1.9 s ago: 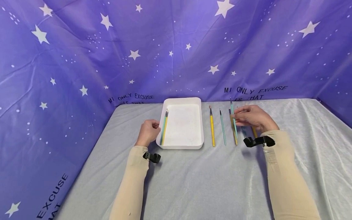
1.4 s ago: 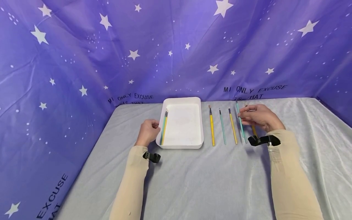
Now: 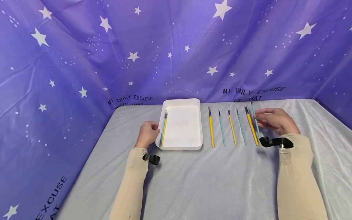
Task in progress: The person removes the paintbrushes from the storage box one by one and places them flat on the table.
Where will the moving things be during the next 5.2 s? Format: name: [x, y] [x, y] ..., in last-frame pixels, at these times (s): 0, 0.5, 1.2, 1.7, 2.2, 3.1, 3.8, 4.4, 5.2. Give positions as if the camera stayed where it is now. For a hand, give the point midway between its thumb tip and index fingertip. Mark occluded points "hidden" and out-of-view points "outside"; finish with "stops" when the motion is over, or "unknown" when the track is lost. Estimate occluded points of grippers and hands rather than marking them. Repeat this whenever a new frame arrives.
thin teal paintbrush: [255, 120] [260, 121] [262, 124] [261, 124] [261, 124] hidden [261, 125] stops
right hand: [256, 115] [263, 116] [263, 120] [262, 122] [264, 120] [232, 110] [207, 112] [189, 119] [170, 124]

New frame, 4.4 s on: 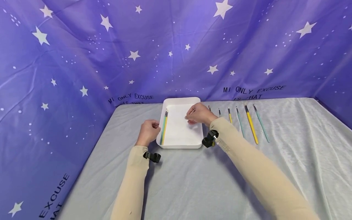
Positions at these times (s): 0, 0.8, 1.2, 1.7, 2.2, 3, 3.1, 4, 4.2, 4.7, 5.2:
long teal paintbrush: [164, 128] [164, 128] [164, 128] [164, 128] [163, 127] [165, 125] [166, 125] [176, 124] [178, 123] [185, 122] [192, 122]
right hand: [189, 118] [170, 123] [166, 125] [168, 125] [166, 127] [168, 125] [169, 124] [177, 123] [180, 123] [187, 122] [194, 121]

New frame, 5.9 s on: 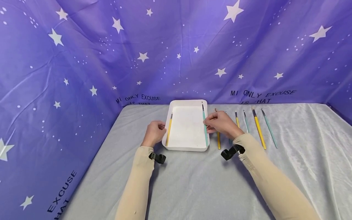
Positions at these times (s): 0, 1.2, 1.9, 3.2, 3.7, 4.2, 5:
long teal paintbrush: [205, 124] [224, 123] [235, 122] [257, 122] [266, 120] [274, 121] [279, 123]
right hand: [207, 122] [227, 120] [237, 119] [258, 117] [268, 116] [275, 117] [283, 120]

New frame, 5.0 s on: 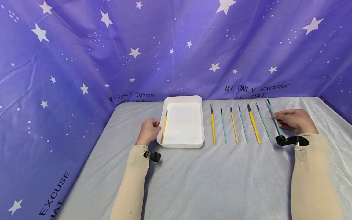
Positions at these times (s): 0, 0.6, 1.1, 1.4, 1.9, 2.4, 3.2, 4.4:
right hand: [277, 115] [275, 117] [276, 118] [275, 115] [252, 111] [233, 108] [205, 110] [174, 121]

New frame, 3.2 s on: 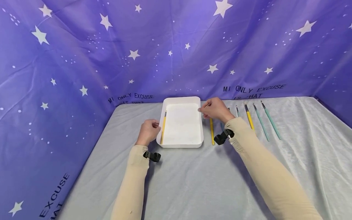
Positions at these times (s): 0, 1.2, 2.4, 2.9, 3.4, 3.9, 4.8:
thin yellow paintbrush: [164, 128] [164, 128] [163, 127] [164, 127] [168, 125] [172, 124] [182, 124]
right hand: [203, 110] [173, 122] [166, 129] [167, 129] [171, 127] [173, 126] [183, 124]

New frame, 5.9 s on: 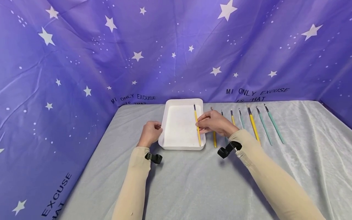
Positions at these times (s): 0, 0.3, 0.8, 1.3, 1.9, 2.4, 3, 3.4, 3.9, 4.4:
thin yellow paintbrush: [197, 125] [203, 123] [213, 121] [222, 121] [231, 121] [238, 120] [247, 119] [254, 119] [259, 119] [266, 119]
right hand: [199, 124] [205, 121] [215, 121] [224, 120] [233, 120] [240, 119] [249, 118] [256, 118] [261, 118] [269, 119]

